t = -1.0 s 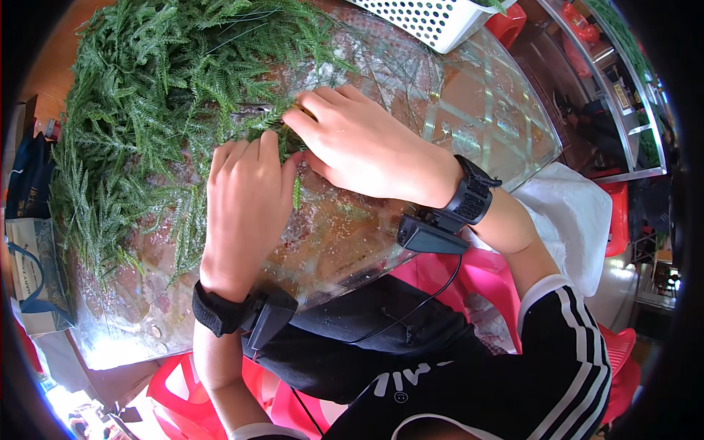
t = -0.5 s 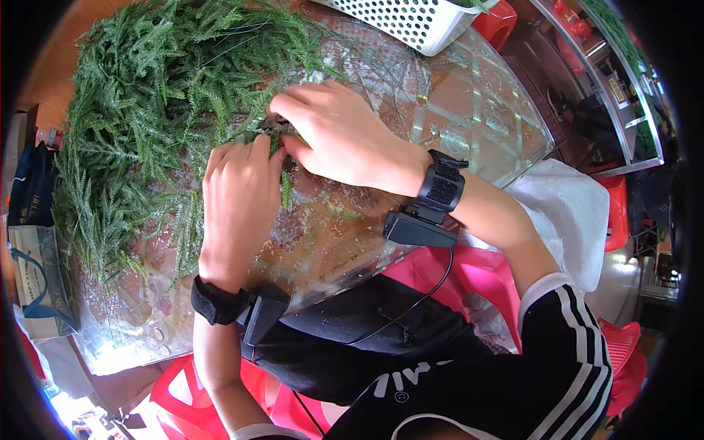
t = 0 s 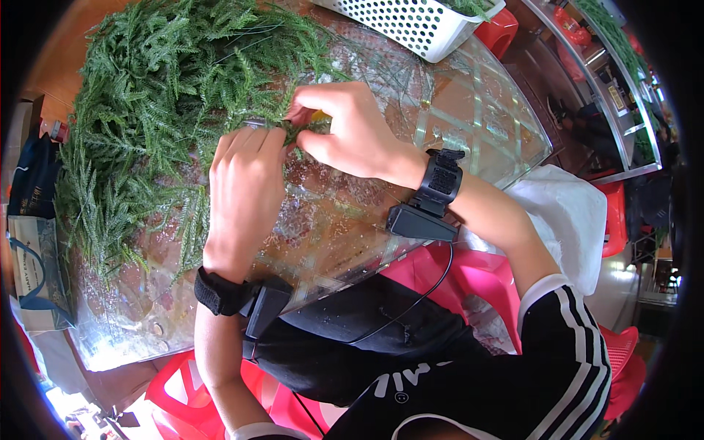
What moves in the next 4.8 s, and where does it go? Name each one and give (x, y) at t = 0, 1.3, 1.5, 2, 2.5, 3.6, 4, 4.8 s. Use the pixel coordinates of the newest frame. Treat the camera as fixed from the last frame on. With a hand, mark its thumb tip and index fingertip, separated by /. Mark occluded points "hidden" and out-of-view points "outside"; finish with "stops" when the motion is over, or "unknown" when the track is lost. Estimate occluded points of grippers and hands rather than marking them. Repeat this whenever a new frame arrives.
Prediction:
green artificial pine sprig: (286, 129) (276, 122) (280, 124) (280, 121) (275, 106) (275, 111) stops
left hand: (281, 148)/(278, 148) (265, 147)/(271, 129) (266, 148)/(272, 130) (265, 141)/(268, 123) (268, 127)/(260, 110) (276, 134)/(265, 114) (284, 141)/(270, 112) (287, 150)/(271, 116)
right hand: (303, 134)/(296, 117) (292, 144)/(237, 93) (290, 145)/(244, 108) (287, 140)/(257, 110) (285, 122)/(279, 95) (283, 124)/(276, 105) (287, 115)/(282, 99) (288, 120)/(284, 105)

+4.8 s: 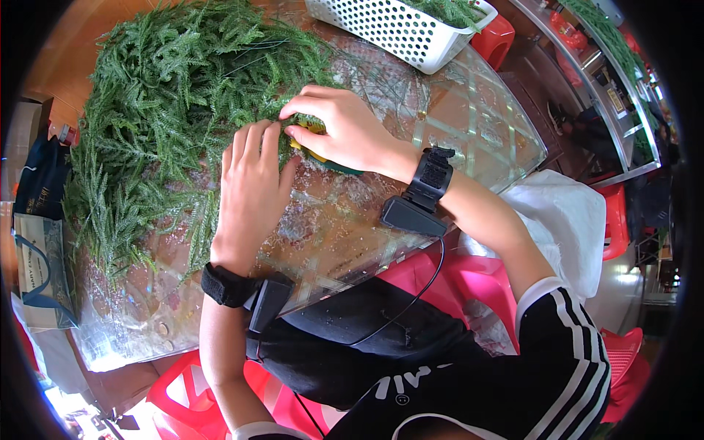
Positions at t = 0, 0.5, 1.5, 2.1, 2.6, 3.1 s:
green artificial pine sprig: (283, 124) (284, 127) (285, 143) (284, 115) (288, 114) (301, 57)
left hand: (291, 159)/(276, 127) (290, 162)/(276, 128) (285, 164)/(274, 143) (283, 150)/(282, 143) (312, 155)/(300, 152) (294, 143)/(289, 109)
right hand: (291, 131)/(287, 117) (293, 136)/(289, 120) (297, 152)/(283, 129) (294, 129)/(287, 105) (310, 113)/(298, 104) (333, 41)/(323, 29)

